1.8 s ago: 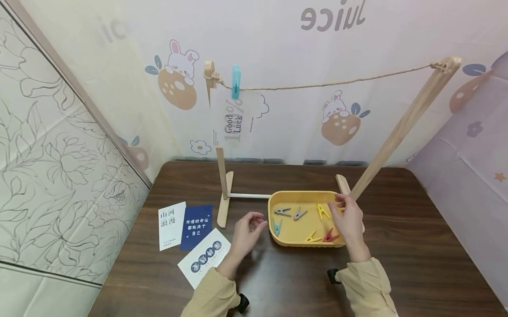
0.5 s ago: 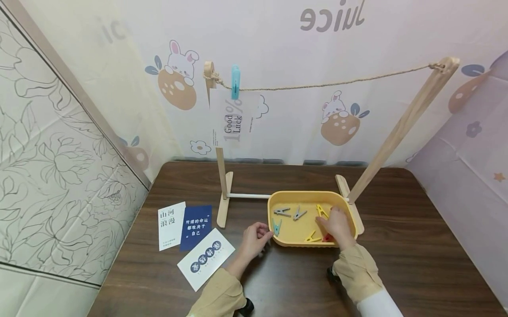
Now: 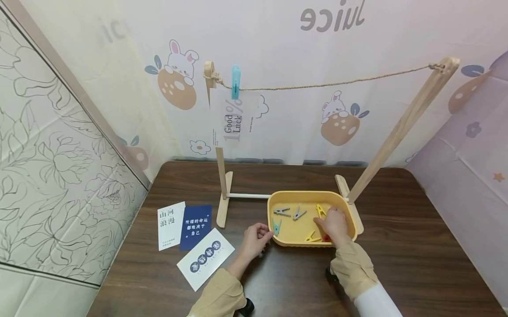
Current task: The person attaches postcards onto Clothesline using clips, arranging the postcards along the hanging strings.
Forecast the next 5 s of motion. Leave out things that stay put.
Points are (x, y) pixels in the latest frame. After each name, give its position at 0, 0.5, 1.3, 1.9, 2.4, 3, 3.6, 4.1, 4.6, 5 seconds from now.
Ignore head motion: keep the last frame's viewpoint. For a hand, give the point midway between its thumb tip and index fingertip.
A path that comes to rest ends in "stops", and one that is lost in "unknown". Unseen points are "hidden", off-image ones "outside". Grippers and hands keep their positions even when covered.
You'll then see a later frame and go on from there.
yellow clothespin: (321, 211) (320, 211) (321, 213) (322, 214) (324, 216) (322, 218) (320, 222) stops
left hand: (279, 233) (279, 233) (279, 232) (276, 232) (267, 232) (250, 236) (226, 242) (217, 248) stops

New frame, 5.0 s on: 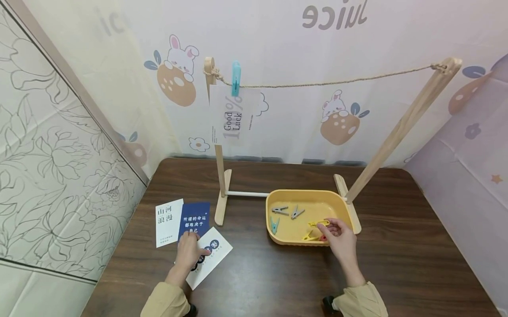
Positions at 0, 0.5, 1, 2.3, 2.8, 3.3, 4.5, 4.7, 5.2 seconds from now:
yellow clothespin: (319, 224) (319, 224) (320, 222) (326, 200) (327, 182) (330, 168) (326, 129) (325, 122) (320, 110)
white postcard with four navy circles: (205, 256) (207, 259) (208, 260) (222, 252) (235, 244) (240, 235) (262, 210) (266, 204) (273, 190)
left hand: (211, 249) (211, 249) (212, 246) (224, 242) (233, 236) (237, 229) (253, 206) (256, 200) (261, 186)
right hand: (331, 224) (331, 225) (334, 223) (338, 202) (339, 184) (342, 170) (337, 128) (336, 121) (330, 107)

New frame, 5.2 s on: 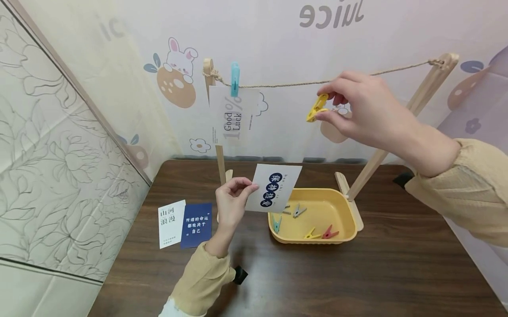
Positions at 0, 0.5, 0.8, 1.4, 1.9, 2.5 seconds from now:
yellow clothespin: (317, 108) (313, 98) (309, 92) (304, 80) (299, 73) (290, 68)
white postcard with four navy circles: (273, 188) (275, 174) (277, 167) (277, 157) (280, 147) (279, 135)
left hand: (262, 185) (264, 171) (266, 164) (266, 153) (269, 144) (268, 132)
right hand: (328, 106) (323, 94) (319, 89) (314, 77) (310, 67) (299, 61)

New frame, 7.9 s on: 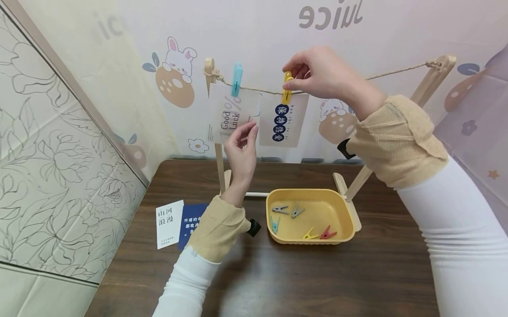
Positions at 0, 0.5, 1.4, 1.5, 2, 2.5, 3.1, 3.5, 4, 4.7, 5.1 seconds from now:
left hand: (263, 125) (262, 138) (266, 157) (267, 160) (270, 173) (272, 189) (272, 204) (272, 210) (275, 218) (277, 222) (278, 222)
right hand: (292, 77) (296, 79) (315, 92) (316, 97) (317, 126) (315, 155) (314, 185) (315, 194) (310, 204) (307, 209) (305, 210)

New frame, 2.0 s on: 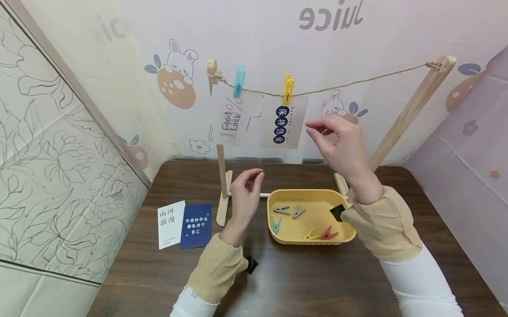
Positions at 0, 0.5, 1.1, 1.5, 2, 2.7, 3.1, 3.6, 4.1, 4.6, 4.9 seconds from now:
left hand: (270, 173) (273, 189) (273, 204) (273, 210) (276, 218) (278, 222) stops
right hand: (317, 126) (315, 155) (315, 186) (316, 194) (311, 204) (308, 210) (306, 210) (306, 212) (308, 214) (312, 215) (314, 216)

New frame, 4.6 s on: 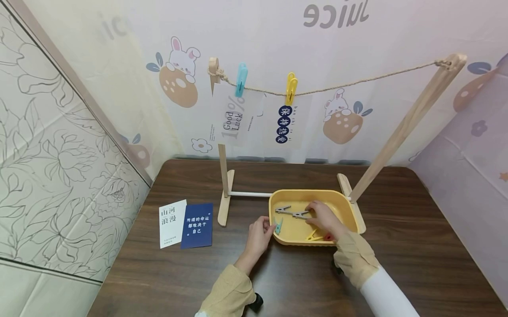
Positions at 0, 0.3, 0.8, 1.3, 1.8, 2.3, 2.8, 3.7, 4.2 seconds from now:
gray clothespin: (301, 215) (302, 215) (307, 217) (312, 215) (316, 217) (314, 224) (314, 228) stops
left hand: (281, 223) (280, 224) (280, 223) (280, 223) (268, 221) (248, 222) (227, 223) (200, 223) (197, 225)
right hand: (314, 216) (317, 217) (321, 219) (325, 217) (328, 220) (327, 227) stops

